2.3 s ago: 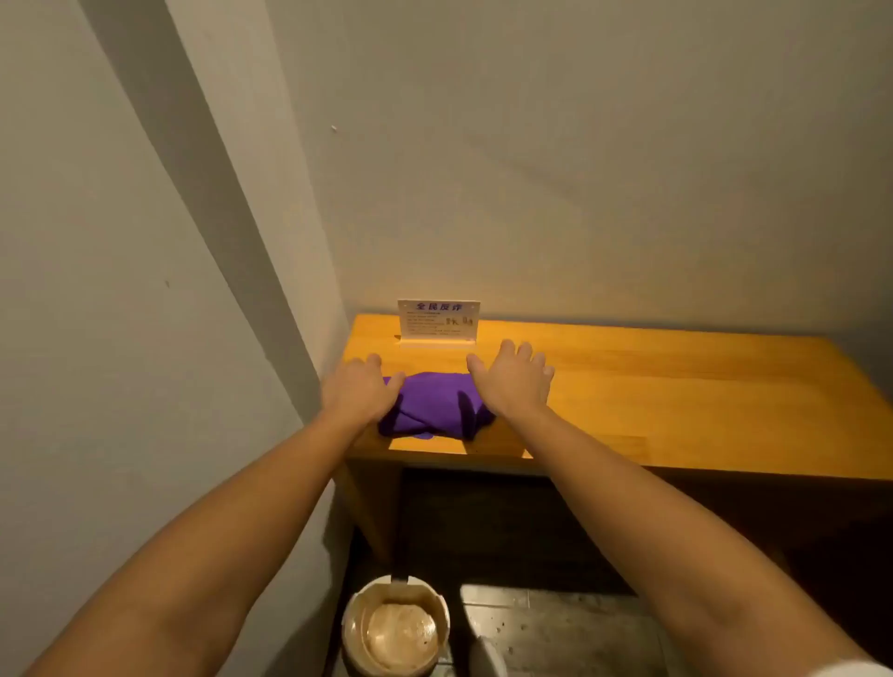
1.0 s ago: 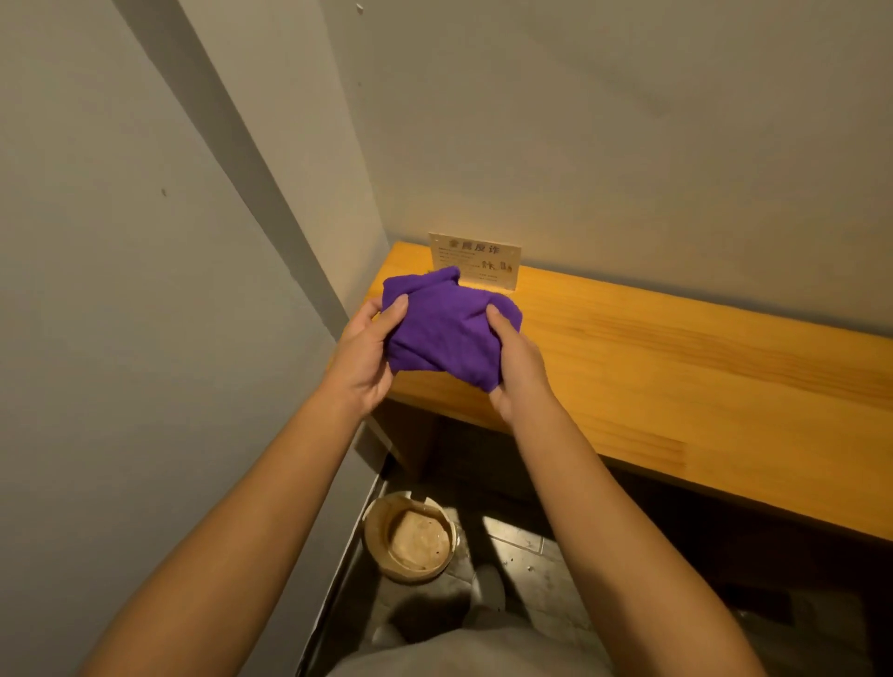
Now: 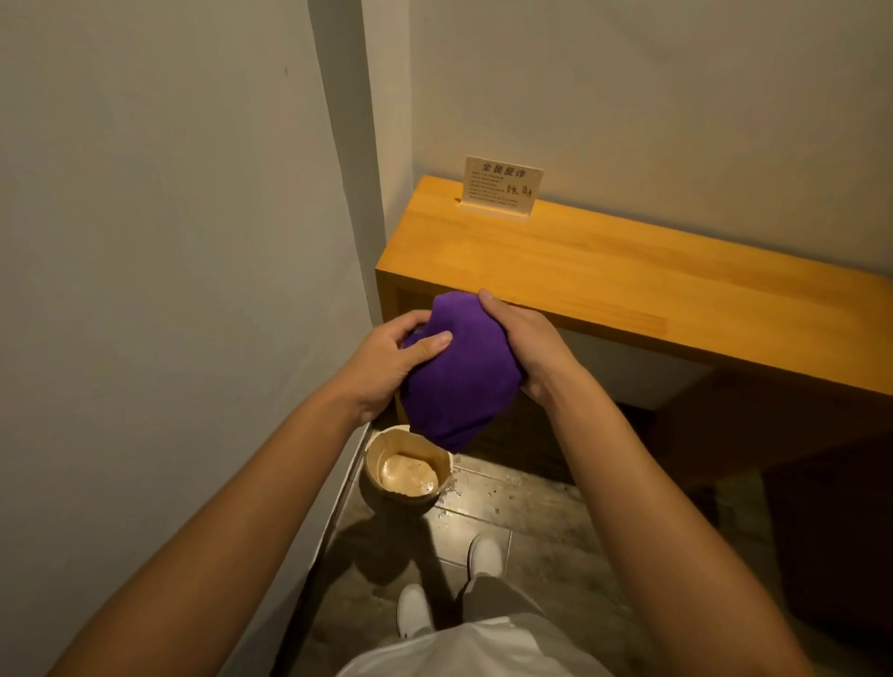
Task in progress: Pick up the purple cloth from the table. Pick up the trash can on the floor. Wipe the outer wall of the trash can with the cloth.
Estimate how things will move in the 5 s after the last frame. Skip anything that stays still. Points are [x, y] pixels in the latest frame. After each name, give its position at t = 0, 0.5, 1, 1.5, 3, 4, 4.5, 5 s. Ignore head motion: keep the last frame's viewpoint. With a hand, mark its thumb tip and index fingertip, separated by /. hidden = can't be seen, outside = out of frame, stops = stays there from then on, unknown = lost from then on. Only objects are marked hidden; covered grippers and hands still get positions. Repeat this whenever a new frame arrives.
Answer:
purple cloth: [460, 371] [524, 462] [541, 459] [514, 440] [489, 474] [481, 491] [473, 488] [450, 467]
beige plastic trash can: [407, 468] [407, 468] [407, 468] [407, 468] [407, 468] [420, 478] [424, 478] [425, 484]
left hand: [451, 331]/[450, 305] [505, 420]/[507, 405] [531, 431]/[513, 417] [481, 419]/[477, 408] [454, 494]/[443, 462] [433, 473]/[429, 468] [438, 479]/[431, 481] [432, 470]/[427, 479]
right hand: [477, 291]/[464, 308] [514, 370]/[508, 382] [526, 481]/[544, 407] [501, 423]/[510, 399] [492, 455]/[492, 452] [487, 473]/[486, 471] [477, 468]/[475, 467] [446, 452]/[447, 440]

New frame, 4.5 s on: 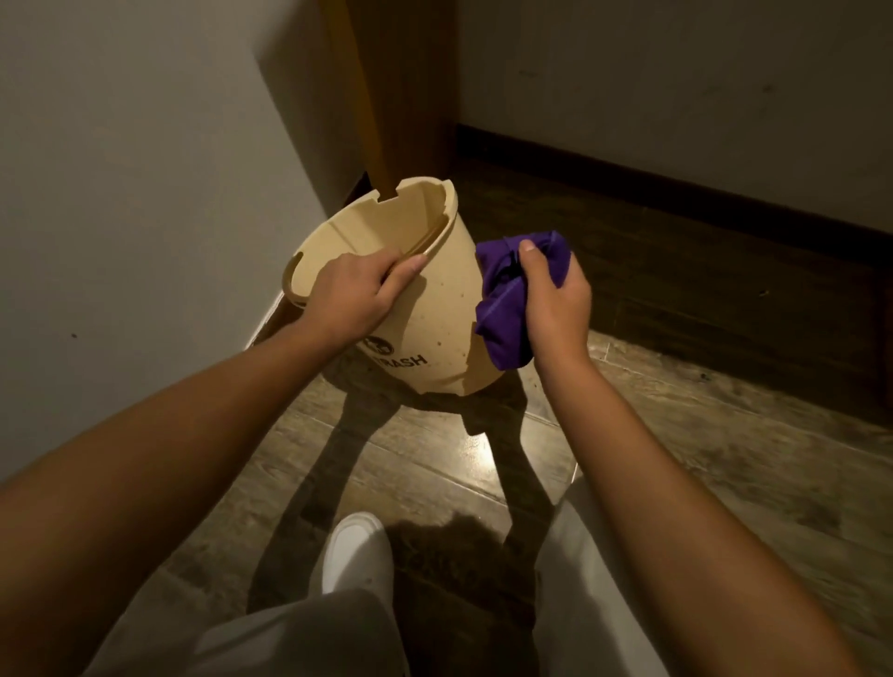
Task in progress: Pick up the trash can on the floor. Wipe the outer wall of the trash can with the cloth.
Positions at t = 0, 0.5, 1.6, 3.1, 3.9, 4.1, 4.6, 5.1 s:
purple cloth: [513, 296] [453, 231] [501, 290] [424, 272] [469, 293] [479, 299] [531, 305] [436, 189]
beige plastic trash can: [402, 289] [400, 305] [400, 291] [402, 282] [397, 284] [393, 287] [398, 309] [393, 298]
left hand: [418, 257]/[408, 278] [405, 237]/[395, 270] [382, 227]/[373, 271] [392, 204]/[389, 256] [372, 194]/[379, 242] [353, 198]/[357, 248] [351, 221]/[358, 269] [382, 213]/[380, 238]
right hand: [527, 245]/[524, 253] [445, 185]/[455, 177] [504, 286]/[504, 295] [383, 299]/[399, 267] [443, 316]/[476, 288] [460, 318]/[491, 297] [530, 295]/[555, 281] [439, 148]/[438, 160]

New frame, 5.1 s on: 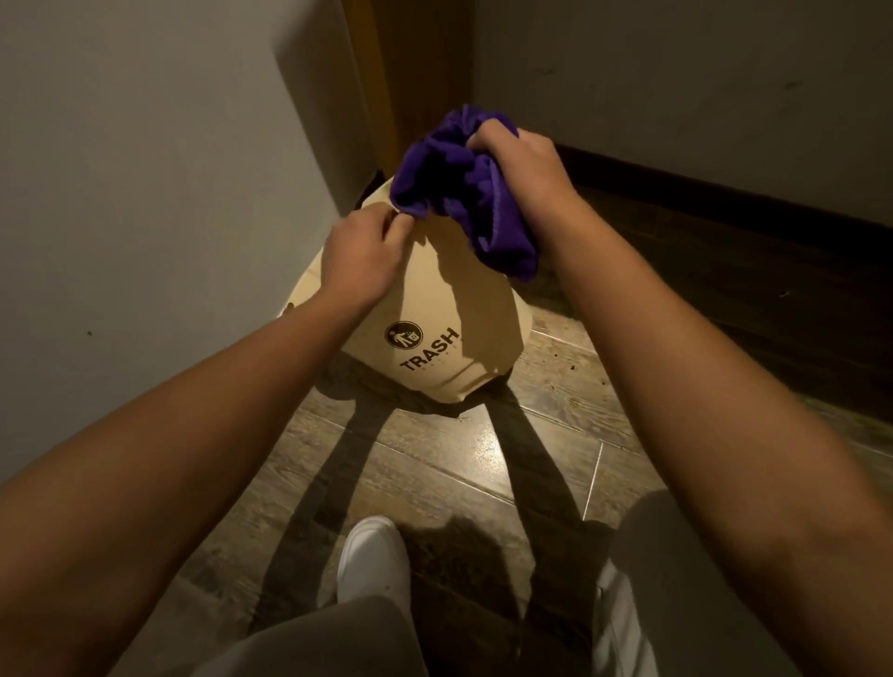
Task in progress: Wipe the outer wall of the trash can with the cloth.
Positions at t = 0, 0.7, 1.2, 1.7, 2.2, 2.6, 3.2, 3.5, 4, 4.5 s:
purple cloth: [463, 184] [501, 199] [517, 269] [452, 242] [534, 310] [521, 263] [484, 296] [529, 326] [538, 346] [485, 258]
left hand: [406, 209]/[402, 236] [401, 276]/[406, 242] [408, 251]/[409, 209] [408, 244]/[411, 213] [398, 245]/[392, 216] [404, 232]/[398, 208] [396, 239]/[403, 245] [384, 240]/[388, 246] [416, 285]/[409, 250] [431, 245]/[429, 218]
right hand: [468, 142]/[466, 154] [498, 153]/[490, 171] [534, 235]/[542, 214] [421, 243]/[438, 218] [517, 312]/[522, 313] [515, 262]/[524, 245] [451, 305]/[476, 277] [505, 326]/[523, 318] [569, 318]/[572, 319] [504, 219]/[501, 214]

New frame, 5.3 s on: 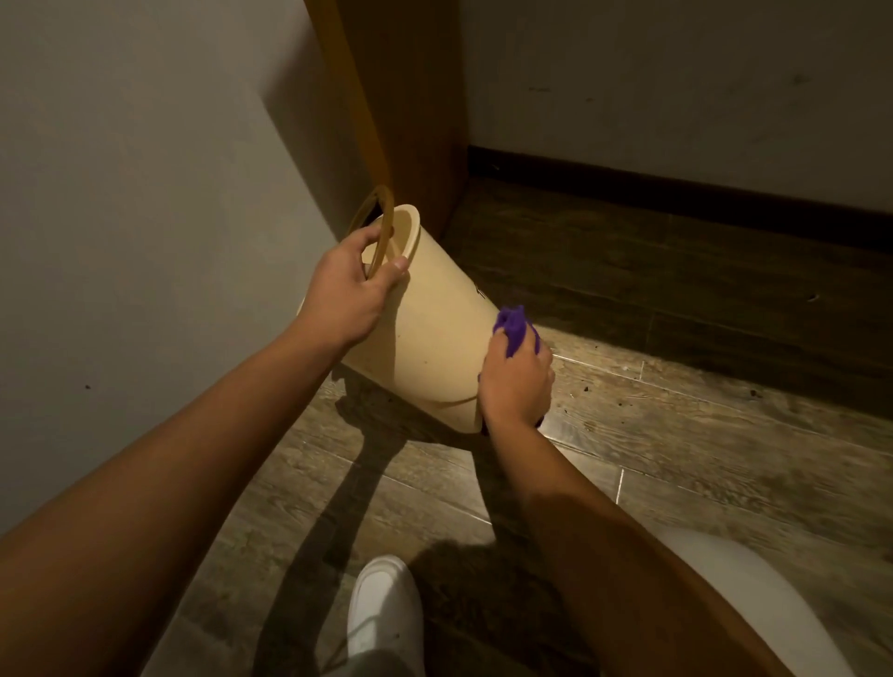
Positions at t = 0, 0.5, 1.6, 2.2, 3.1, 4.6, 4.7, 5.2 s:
purple cloth: [515, 335] [536, 371] [461, 275] [455, 251] [513, 337] [428, 262] [424, 266] [517, 303]
beige plastic trash can: [423, 324] [413, 329] [417, 361] [412, 327] [402, 315] [425, 339] [426, 340] [407, 339]
left hand: [403, 252]/[384, 219] [374, 249]/[353, 218] [405, 291]/[408, 254] [373, 283]/[375, 301] [381, 261]/[393, 259] [386, 255]/[410, 264] [385, 249]/[410, 262] [352, 257]/[371, 273]
right hand: [504, 331]/[519, 328] [545, 347]/[570, 341] [419, 254]/[407, 225] [446, 212]/[465, 181] [517, 329]/[519, 323] [386, 277]/[416, 219] [388, 286]/[408, 242] [496, 308]/[514, 288]

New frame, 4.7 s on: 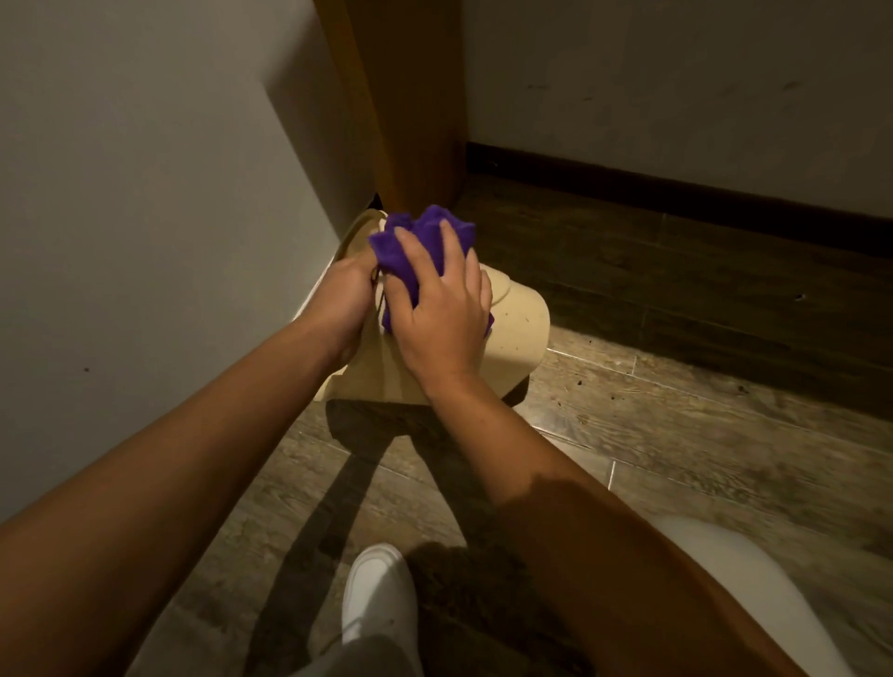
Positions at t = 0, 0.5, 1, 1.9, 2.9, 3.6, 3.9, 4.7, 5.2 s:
purple cloth: [426, 255] [515, 296] [544, 283] [444, 441] [531, 326] [459, 282] [473, 310] [464, 305] [485, 313]
beige plastic trash can: [426, 328] [407, 327] [413, 328] [420, 330] [415, 336] [427, 335] [426, 406] [390, 330] [384, 331]
left hand: [387, 237]/[411, 251] [355, 245]/[372, 261] [353, 240]/[375, 256] [341, 244]/[364, 270] [343, 249]/[366, 281] [382, 257]/[397, 271] [361, 304]/[374, 331] [369, 304]/[372, 324] [387, 307]/[398, 292]
right hand: [390, 274]/[410, 231] [494, 299]/[512, 281] [552, 257]/[574, 242] [430, 390]/[444, 393] [533, 283]/[552, 274] [422, 245]/[405, 200] [441, 278]/[431, 252] [418, 279]/[403, 248] [437, 271]/[431, 230]

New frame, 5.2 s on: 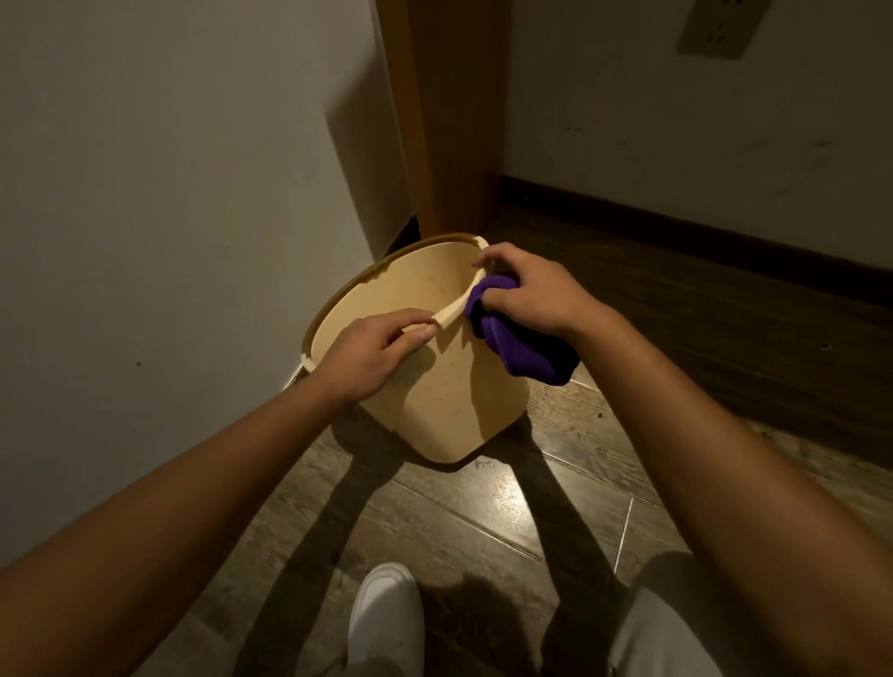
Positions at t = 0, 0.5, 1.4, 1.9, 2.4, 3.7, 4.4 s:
purple cloth: [519, 339] [505, 329] [448, 294] [517, 364] [525, 302] [472, 311] [505, 312]
left hand: [427, 326]/[437, 312] [442, 324]/[447, 311] [400, 292]/[416, 288] [384, 285]/[398, 282] [395, 284]/[410, 281] [433, 296]/[429, 324] [377, 323]/[376, 362]
right hand: [476, 296]/[473, 257] [461, 284]/[458, 249] [422, 311]/[440, 284] [496, 371]/[518, 355] [524, 288]/[541, 269] [441, 309]/[430, 252] [494, 278]/[508, 254]

